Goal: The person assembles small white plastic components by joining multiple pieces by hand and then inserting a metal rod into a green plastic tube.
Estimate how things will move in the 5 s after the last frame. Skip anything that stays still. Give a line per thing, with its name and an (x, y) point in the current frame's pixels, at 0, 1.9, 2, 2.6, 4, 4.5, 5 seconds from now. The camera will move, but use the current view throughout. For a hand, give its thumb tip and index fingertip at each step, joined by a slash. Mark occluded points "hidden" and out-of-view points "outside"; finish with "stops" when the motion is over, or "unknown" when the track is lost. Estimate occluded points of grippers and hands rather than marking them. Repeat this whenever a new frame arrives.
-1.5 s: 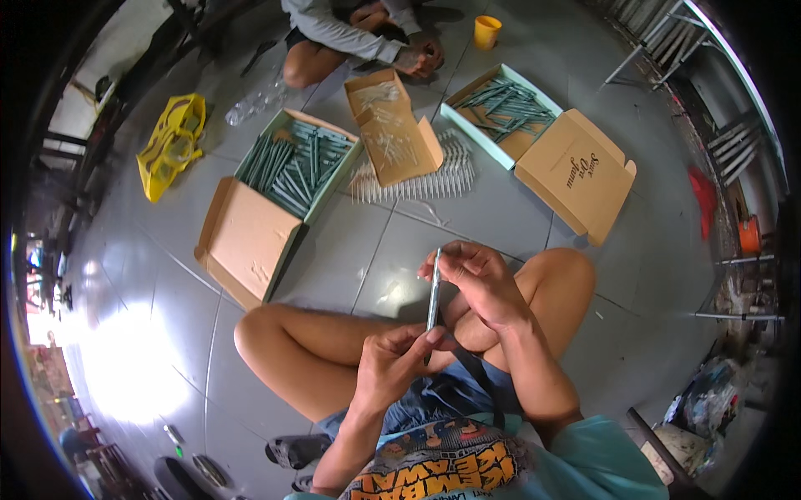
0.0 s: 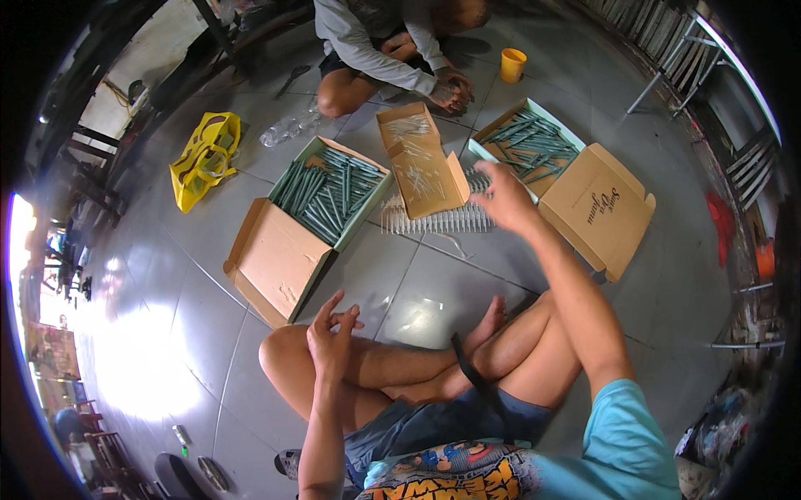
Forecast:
thin translucent white plastic piece: hidden hidden hidden hidden (413, 226) (404, 324) (429, 345)
left hand: (358, 313)/(337, 294) (395, 287)/(389, 285) (392, 288)/(386, 286) (391, 289)/(386, 284) (361, 274)/(364, 270) (392, 313)/(407, 314) (330, 305)/(347, 294)
right hand: (474, 197)/(482, 169) (459, 186)/(461, 185) (456, 188)/(458, 188) (454, 191)/(459, 189) (414, 226)/(413, 231) (413, 333)/(414, 336) (431, 340)/(431, 348)

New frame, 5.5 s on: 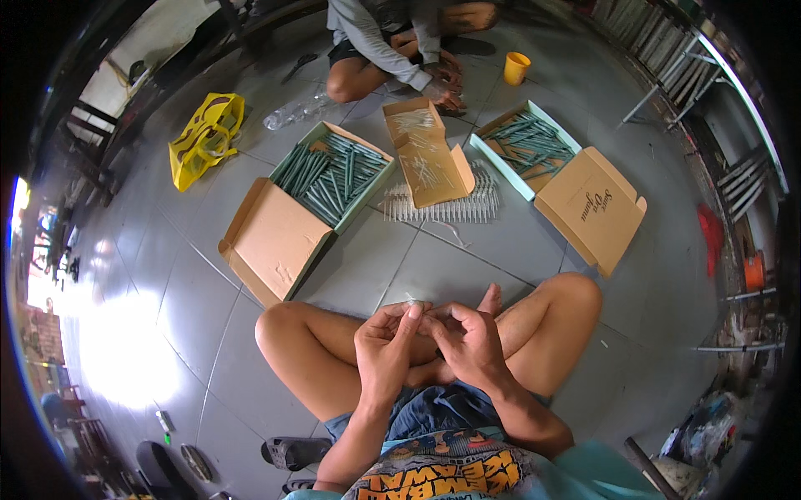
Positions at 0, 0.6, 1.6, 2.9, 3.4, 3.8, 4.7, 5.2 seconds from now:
thin translucent white plastic piece: (422, 309) (396, 329) (394, 359) (433, 337) (439, 357) (444, 368) (443, 392) (425, 334)
left hand: (416, 309)/(420, 308) (373, 310)/(382, 307) (327, 329)/(348, 331) (429, 345)/(422, 336) (415, 366)/(423, 348) (403, 379)/(397, 367) (417, 408)/(421, 391) (403, 362)/(392, 323)
right hand: (427, 324)/(425, 319) (421, 355)/(422, 355) (428, 372)/(432, 392) (451, 332)/(442, 308) (450, 367)/(458, 355) (469, 376)/(472, 371) (461, 402)/(470, 395) (467, 362)/(468, 359)

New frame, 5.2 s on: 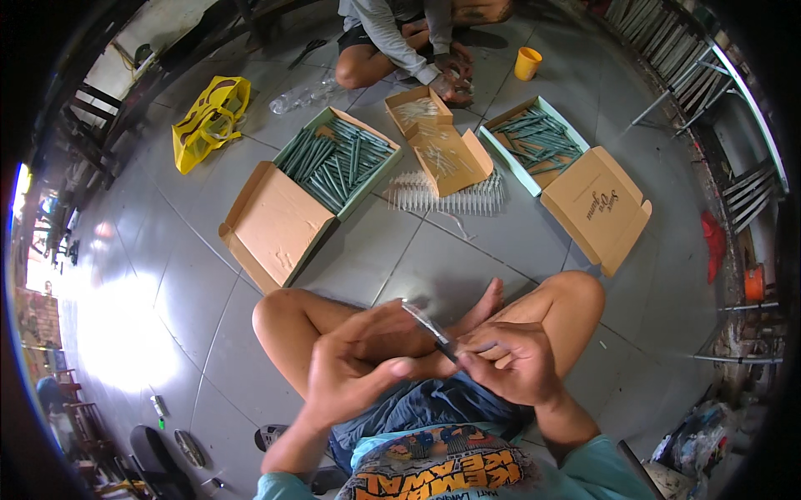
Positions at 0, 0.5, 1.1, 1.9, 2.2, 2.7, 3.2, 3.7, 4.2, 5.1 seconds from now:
thin translucent white plastic piece: (428, 326) (411, 334) (410, 328) (418, 323) (398, 325) (418, 366) (428, 322) (526, 253) (482, 284) (457, 351)
left hand: (405, 354)/(395, 314) (373, 321)/(373, 284) (410, 342)/(424, 342) (345, 326)/(353, 293) (396, 334)/(409, 332) (264, 315)/(279, 312) (423, 342)/(417, 332) (408, 351)/(399, 347) (456, 316)/(449, 310) (434, 358)/(429, 342)
right hand: (470, 356)/(471, 353) (440, 367)/(442, 362) (431, 360)/(437, 352) (432, 359)/(434, 358) (419, 358)/(421, 348) (416, 374)/(421, 369) (427, 334)/(430, 329) (521, 257)/(514, 258) (478, 291)/(473, 280) (472, 358)/(474, 348)

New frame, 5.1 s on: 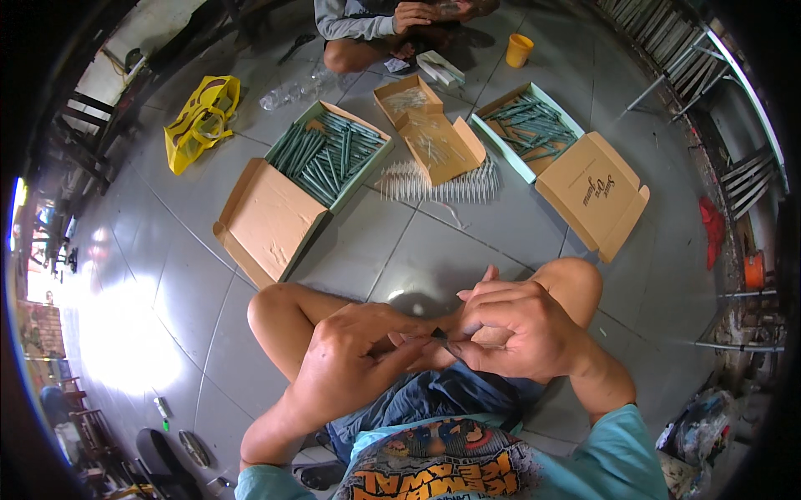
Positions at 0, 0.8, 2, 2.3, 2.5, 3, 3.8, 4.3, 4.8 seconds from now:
thin translucent white plastic piece: (448, 343) (437, 368) (463, 308) (453, 329) (447, 328) (442, 319) (451, 321) stops
left hand: (425, 350)/(419, 333) (399, 380)/(397, 365) (373, 324)/(373, 307) (422, 320)/(447, 311) (429, 318)/(457, 318) (428, 315)/(437, 315) (437, 316)/(443, 309) stops
right hand: (464, 349)/(466, 339) (464, 375)/(467, 366) (470, 323)/(465, 325) (458, 335)/(444, 338) (455, 338)/(439, 346) (476, 317)/(472, 313) (464, 320)/(455, 316) (468, 326)/(456, 321) (466, 327)/(454, 322)

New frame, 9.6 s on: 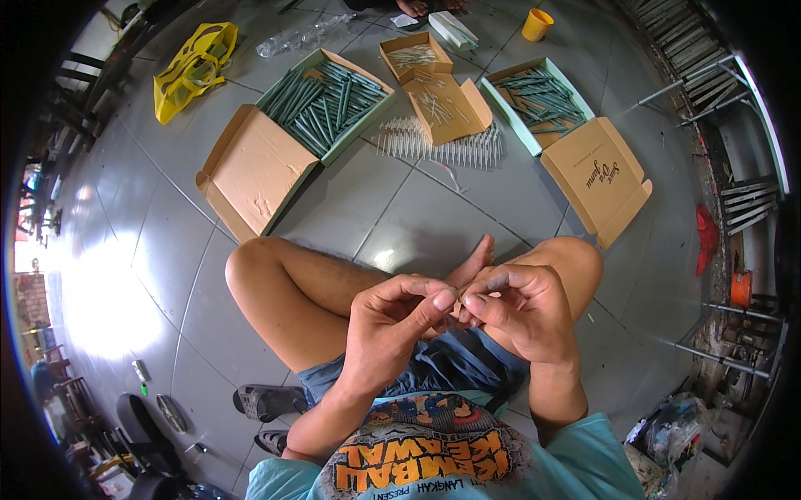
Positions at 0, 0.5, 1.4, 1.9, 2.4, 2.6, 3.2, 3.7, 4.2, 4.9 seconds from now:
left hand: (439, 297)/(447, 292) (443, 299)/(448, 290) (442, 293)/(447, 288) (439, 295)/(445, 293) (443, 297)/(447, 289) (442, 292)/(436, 280) (447, 303)/(445, 291) (444, 298)/(444, 287) (449, 298)/(447, 288) (444, 297)/(441, 291)
right hand: (475, 302)/(466, 302) (475, 297)/(467, 298) (476, 298)/(466, 290) (474, 301)/(464, 294) (472, 301)/(467, 302) (472, 297)/(465, 297) (465, 295)/(470, 293) stops

